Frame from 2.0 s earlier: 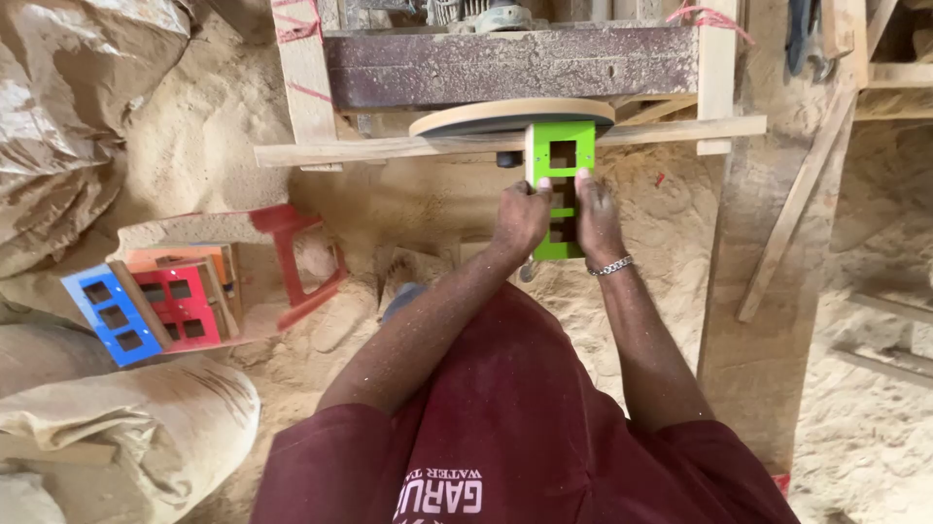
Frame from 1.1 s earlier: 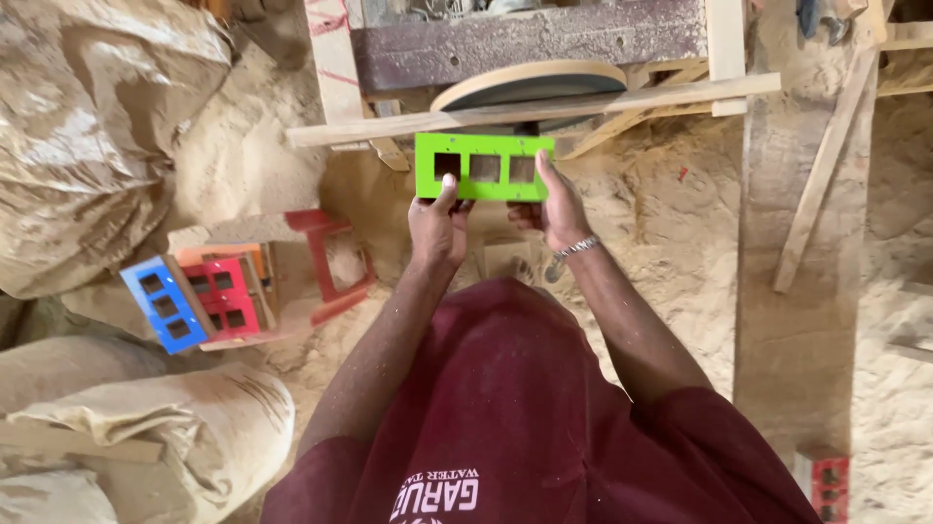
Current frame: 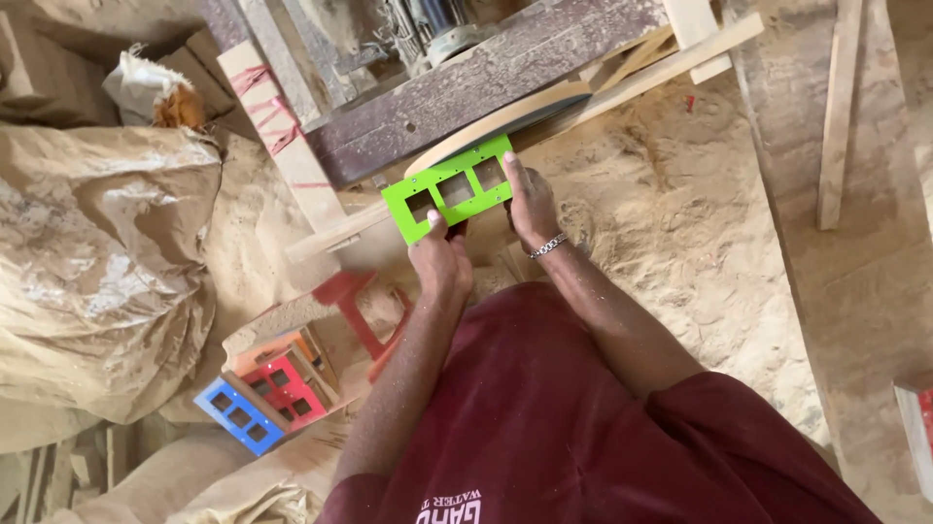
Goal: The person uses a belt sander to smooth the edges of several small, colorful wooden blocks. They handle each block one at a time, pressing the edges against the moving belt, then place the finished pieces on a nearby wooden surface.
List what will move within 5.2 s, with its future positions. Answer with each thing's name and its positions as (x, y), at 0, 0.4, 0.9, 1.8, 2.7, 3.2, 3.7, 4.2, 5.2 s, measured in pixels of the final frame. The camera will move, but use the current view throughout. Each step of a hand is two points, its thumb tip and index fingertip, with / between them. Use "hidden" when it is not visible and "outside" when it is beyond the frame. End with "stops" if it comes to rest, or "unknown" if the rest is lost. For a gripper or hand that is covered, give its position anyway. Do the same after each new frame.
green-faced wooden block with three square holes: (453, 188) (494, 164) (559, 139) (506, 269) (503, 179) (510, 145) (509, 255) (454, 220) (477, 215)
left hand: (433, 210)/(430, 200) (480, 184)/(473, 174) (538, 168)/(528, 162) (468, 309)/(456, 269) (485, 187)/(492, 171) (495, 159)/(496, 140) (459, 258)/(410, 232) (440, 224)/(451, 216) (469, 229)/(475, 221)
right hand: (514, 154)/(505, 176) (562, 129)/(550, 154) (630, 111)/(614, 127) (572, 296)/(569, 232) (556, 160)/(537, 169) (546, 137)/(532, 134) (500, 284)/(544, 239) (471, 205)/(467, 210) (492, 201)/(490, 209)

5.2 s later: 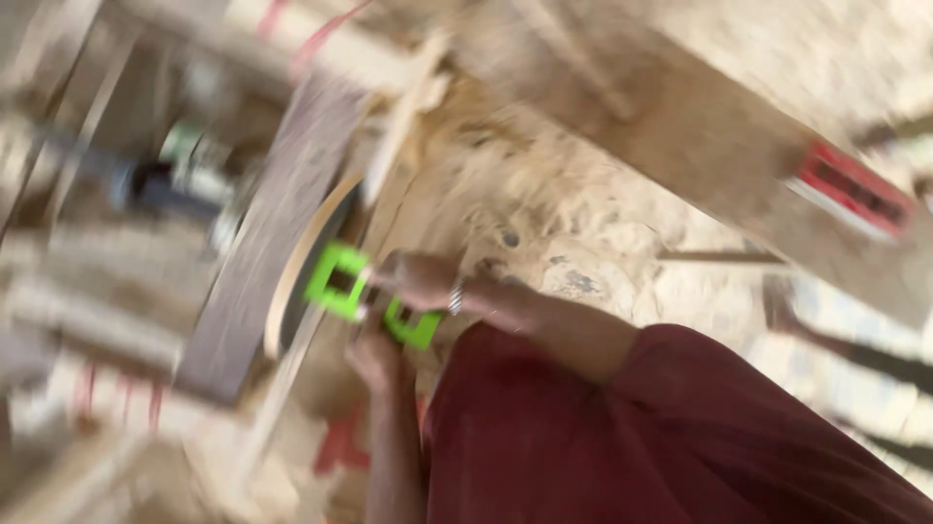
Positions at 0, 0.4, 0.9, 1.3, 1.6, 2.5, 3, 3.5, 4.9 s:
green-faced wooden block with three square holes: (372, 295) (369, 261) (372, 283) (376, 307) (311, 290) (220, 239) (238, 194) (470, 166) (658, 83)
left hand: (374, 312)/(377, 300) (390, 280)/(397, 271) (454, 241)/(461, 235) (396, 320)/(392, 311) (296, 335)/(306, 313) (210, 270)/(225, 259) (226, 214)/(240, 202) (406, 228)/(419, 211) (203, 509)/outside
right hand: (371, 276)/(381, 280) (376, 236)/(394, 253) (401, 285)/(411, 252) (414, 267)/(415, 247) (349, 255)/(346, 260) (241, 191)/(248, 211) (252, 137)/(259, 161) (510, 162)/(484, 167) (465, 252)/(469, 238)

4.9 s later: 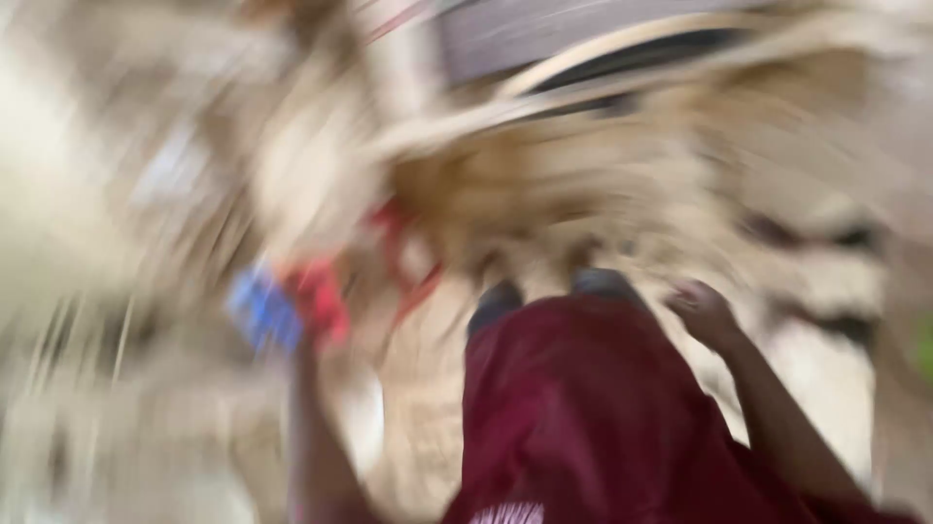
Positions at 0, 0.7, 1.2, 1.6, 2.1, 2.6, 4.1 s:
blue-faced wooden block with three square holes: (265, 309) hidden hidden (574, 206) (561, 124) (535, 145) (612, 135)
left hand: (321, 237)/(295, 230) (529, 211)/(520, 202) unknown
right hand: (671, 296)/(678, 290) (734, 373)/(748, 371) (658, 249)/(667, 209) (713, 211)/(717, 187) (710, 106)/(690, 121) (686, 90)/(662, 128) (780, 111)/(747, 93)

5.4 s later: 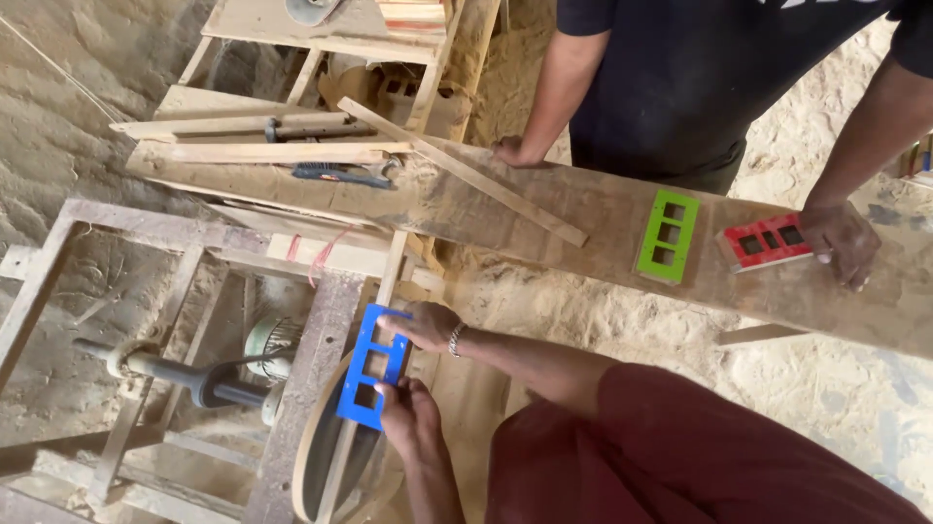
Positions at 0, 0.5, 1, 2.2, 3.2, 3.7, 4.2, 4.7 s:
blue-faced wooden block with three square holes: (375, 365) (430, 436) (387, 424) (426, 354) (381, 439) (400, 436) (410, 361) (413, 345)
left hand: (380, 392)/(389, 385) (431, 448)/(423, 426) (363, 441)/(380, 418) (405, 362)/(418, 357) (390, 460)/(378, 460) (402, 443)/(384, 439) (416, 380)/(411, 369) (415, 369)/(412, 358)
right hand: (382, 332)/(407, 337) (408, 434)/(416, 402) (369, 402)/(399, 410) (411, 334)/(435, 344) (388, 385)/(411, 396) (406, 383)/(420, 396) (419, 320)/(435, 343) (423, 302)/(443, 320)

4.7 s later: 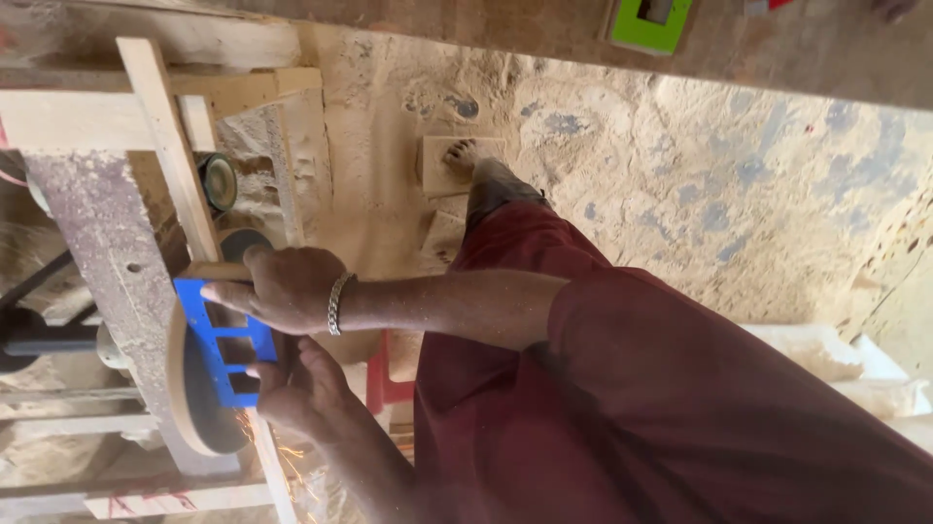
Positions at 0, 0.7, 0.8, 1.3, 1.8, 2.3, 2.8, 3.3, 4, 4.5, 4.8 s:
blue-faced wooden block with three square holes: (230, 338) (244, 365) (253, 377) (249, 381) (219, 341) (273, 410) (306, 366) (303, 342) (259, 288) (253, 366) (247, 358)
left hand: (253, 353)/(246, 332) (264, 407)/(236, 394) (280, 418)/(243, 411) (275, 395)/(270, 381) (255, 347)/(250, 339) (320, 403)/(280, 403) (285, 390)/(292, 359) (282, 360)/(294, 341) (263, 298)/(255, 299) (282, 342)/(281, 323) (357, 204)/(373, 187)
right hand: (207, 298)/(265, 285) (255, 306)/(217, 267) (277, 327)/(230, 286) (220, 344)/(266, 336) (170, 310)/(213, 291) (284, 421)/(263, 373) (277, 364)/(295, 336) (259, 345)/(293, 315) (223, 324)/(254, 282) (256, 363)/(215, 365) (286, 291)/(291, 275)

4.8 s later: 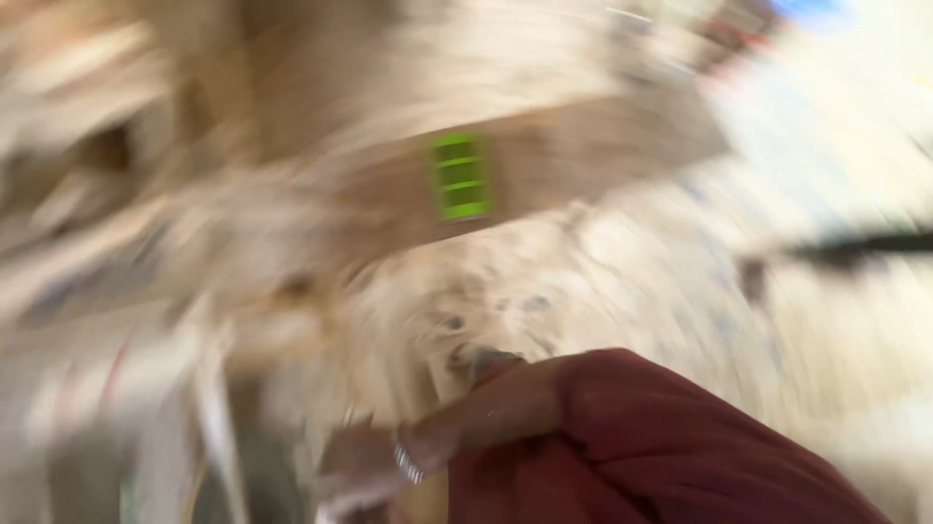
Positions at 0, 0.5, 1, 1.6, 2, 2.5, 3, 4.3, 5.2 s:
blue-faced wooden block with three square holes: outside outside outside outside outside outside outside (423, 256) (432, 438)
left hand: (372, 434)/(378, 418) (380, 416)/(373, 426) outside outside outside outside outside outside outside
right hand: (341, 518)/(341, 504) (374, 463)/(367, 449) outside outside outside outside outside (464, 287)/(462, 261) outside/(395, 523)

